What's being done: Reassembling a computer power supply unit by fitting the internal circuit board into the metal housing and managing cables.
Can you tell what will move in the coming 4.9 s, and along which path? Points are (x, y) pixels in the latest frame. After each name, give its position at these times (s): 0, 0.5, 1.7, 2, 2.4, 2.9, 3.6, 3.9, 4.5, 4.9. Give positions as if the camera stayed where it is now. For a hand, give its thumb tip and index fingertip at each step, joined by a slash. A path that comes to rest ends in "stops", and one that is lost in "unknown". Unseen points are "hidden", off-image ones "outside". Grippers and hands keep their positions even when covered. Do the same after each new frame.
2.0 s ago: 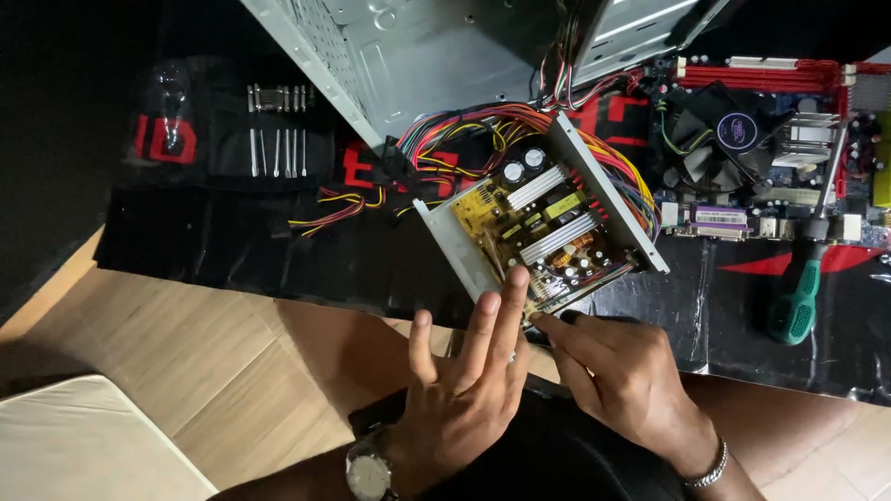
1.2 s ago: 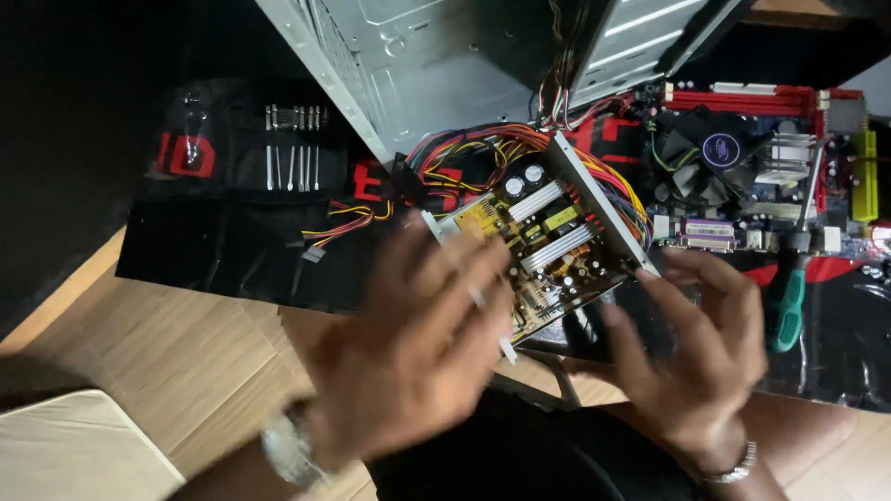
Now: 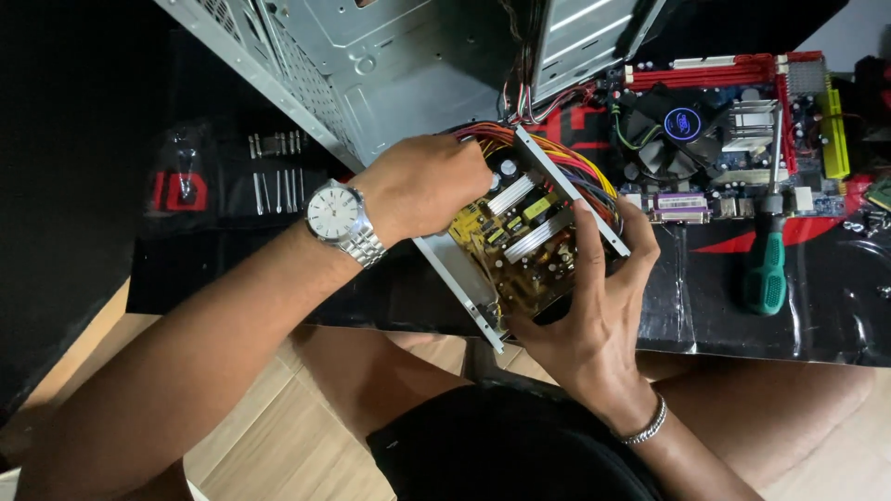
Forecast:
open power supply unit: (521, 232) (522, 229) (502, 226) (507, 228) (504, 231) (503, 230) (501, 231) (501, 231) (500, 228) (487, 259)
left hand: (444, 187)/(446, 193) (512, 304)/(507, 313) (501, 323)/(494, 272) (499, 337)/(493, 312) (493, 331)/(479, 271) (490, 333)/(479, 266) (491, 330)/(478, 291) (496, 330)/(478, 276) (492, 335)/(482, 281) (493, 341)/(492, 343)
right hand: (514, 305)/(581, 204) (586, 307)/(634, 258) (579, 306)/(575, 295) (589, 300)/(585, 287) (576, 284)/(582, 271) (568, 285)/(580, 279) (567, 284)/(578, 278) (567, 284)/(580, 275) (581, 300)/(587, 283) outside

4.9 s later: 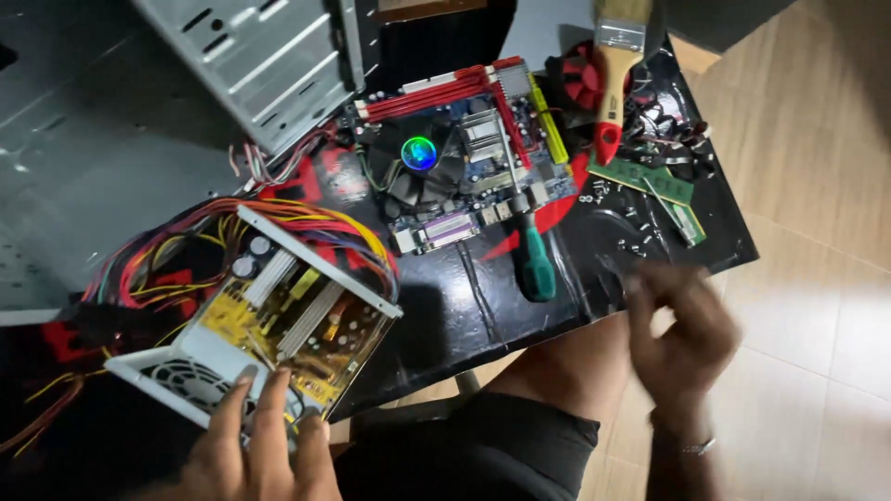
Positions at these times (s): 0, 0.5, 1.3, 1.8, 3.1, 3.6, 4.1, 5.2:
left hand: (308, 417)/(308, 418) (310, 407)/(317, 408) (319, 420)/(302, 386) (320, 417)/(287, 381) (317, 415)/(285, 379) (315, 416)/(285, 377) (317, 413)/(289, 378) (306, 424)/(279, 387)
right hand: (637, 288)/(637, 282) (667, 231)/(670, 223) (665, 244)/(673, 234) (668, 271)/(669, 258) (638, 220)/(624, 199) (691, 238)/(690, 229) (689, 244)/(687, 235) (592, 282)/(601, 265)

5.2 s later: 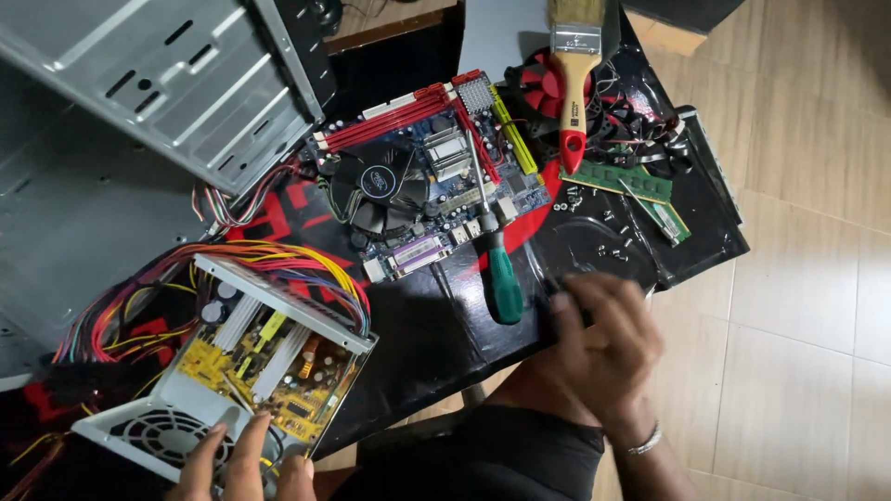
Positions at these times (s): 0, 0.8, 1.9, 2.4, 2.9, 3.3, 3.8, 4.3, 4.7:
open power supply unit: (239, 373) (244, 366) (265, 349) (241, 347) (248, 351) stops
small screw: hidden hidden (385, 428) (291, 445) (292, 443) (296, 443) (300, 442) (305, 442) (293, 447)
left hand: (294, 460)/(264, 425) (297, 450)/(268, 420) (293, 453)/(276, 431) (279, 460)/(268, 442) (293, 462)/(258, 424) (293, 461)/(266, 429) (295, 459)/(278, 439) (294, 463)/(265, 429) (289, 464)/(277, 441)
right hand: (564, 301)/(570, 284) (630, 210)/(628, 205) (413, 433)/(399, 426) (322, 441)/(305, 432) (325, 440)/(305, 430) (328, 443)/(308, 431) (317, 440)/(310, 435) (326, 437)/(320, 434) (337, 449)/(317, 439)

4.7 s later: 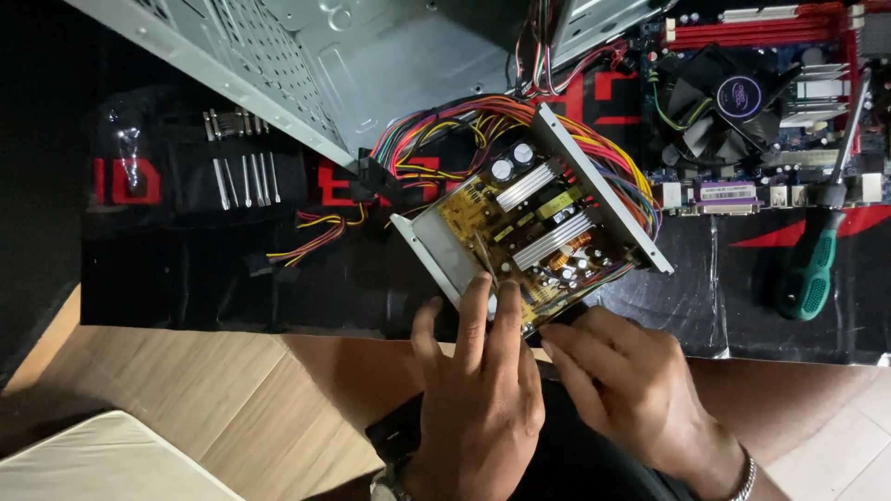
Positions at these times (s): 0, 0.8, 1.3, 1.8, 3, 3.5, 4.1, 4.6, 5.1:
green-handled screwdriver: (824, 228) (824, 228) (824, 228) (824, 228) hidden (757, 418) (658, 379) (645, 380) (600, 393)
left hand: (518, 343)/(518, 317) (526, 342)/(520, 321) (526, 344)/(520, 321) (533, 350)/(523, 322) (523, 344)/(521, 314) (518, 347)/(519, 330) (518, 353)/(518, 346) (520, 352)/(520, 340) (528, 363)/(517, 346)
right hand: (561, 353)/(548, 334) (559, 363)/(542, 329) (555, 360)/(534, 330) (568, 370)/(551, 336) unknown

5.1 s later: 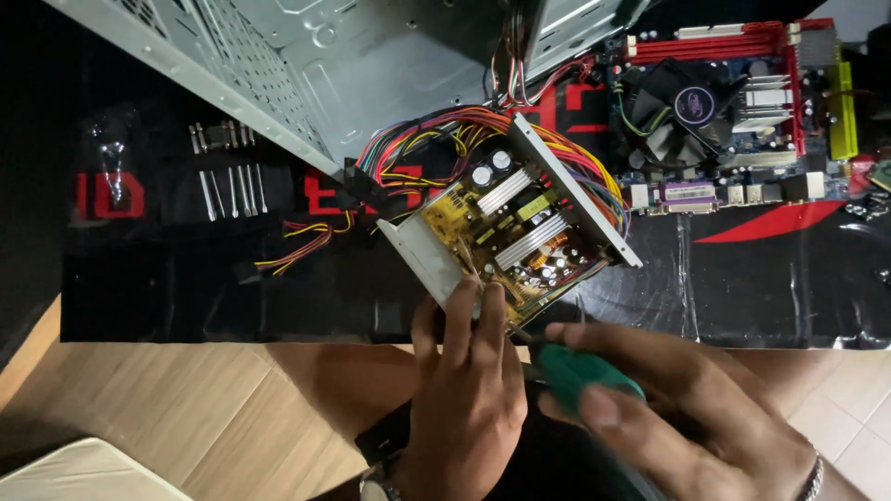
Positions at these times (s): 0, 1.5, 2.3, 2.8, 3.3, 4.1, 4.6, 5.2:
green-handled screwdriver: (574, 370) (577, 394) (582, 406) (573, 394) (574, 411) (607, 413) (593, 426) (602, 403)
left hand: (509, 352)/(498, 337) (542, 385)/(509, 304) (519, 362)/(493, 324) (541, 374)/(493, 296) (539, 358)/(515, 311) (538, 371)/(532, 315) (544, 375)/(519, 308) (544, 377)/(520, 322)
right hand: (592, 434)/(583, 385) (531, 456)/(487, 405) (528, 461)/(472, 404) (536, 454)/(481, 410) (529, 464)/(487, 414) (533, 455)/(496, 408) (527, 486)/(483, 414) (530, 465)/(501, 404)

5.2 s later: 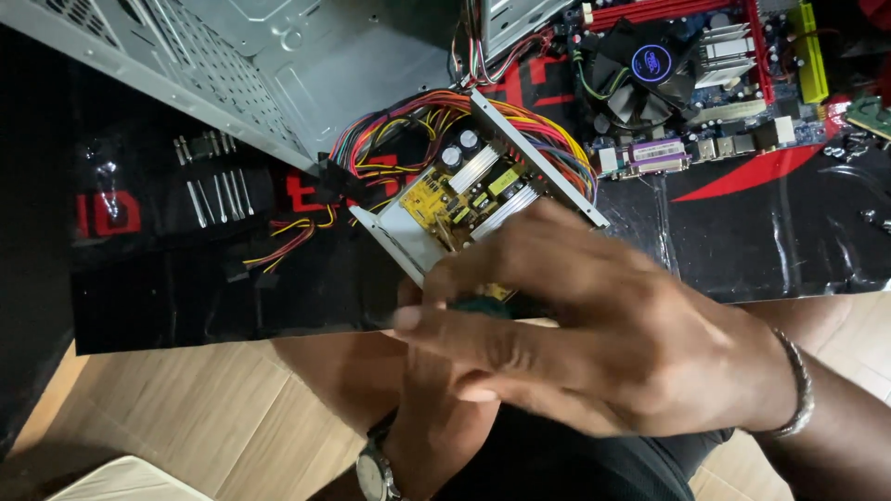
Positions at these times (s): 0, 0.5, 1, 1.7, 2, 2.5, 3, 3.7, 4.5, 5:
open power supply unit: (479, 198) (481, 198) (479, 199) (480, 197) (479, 198) (481, 198) (480, 202) (477, 220) (565, 277) (584, 297)
green-handled screwdriver: (480, 303) (478, 321) (496, 305) (485, 290) (480, 283) (490, 305) (522, 319) (597, 364) (706, 355) (712, 362)
left hand: (510, 329)/(488, 283) (497, 345)/(489, 312) (520, 329)/(507, 287) (513, 321)/(498, 280) (508, 325)/(501, 283) (518, 318)/(499, 276) (508, 320)/(501, 287) (437, 297)/(380, 204) (546, 396)/(540, 382) (564, 432)/(547, 386)
right hand: (459, 385)/(425, 332) (473, 376)/(418, 329) (469, 403)/(429, 339) (465, 379)/(436, 310) (466, 366)/(423, 301) (452, 369)/(439, 320) (524, 344)/(531, 285) (549, 396)/(569, 330) (652, 354)/(692, 303) (656, 381)/(710, 292)

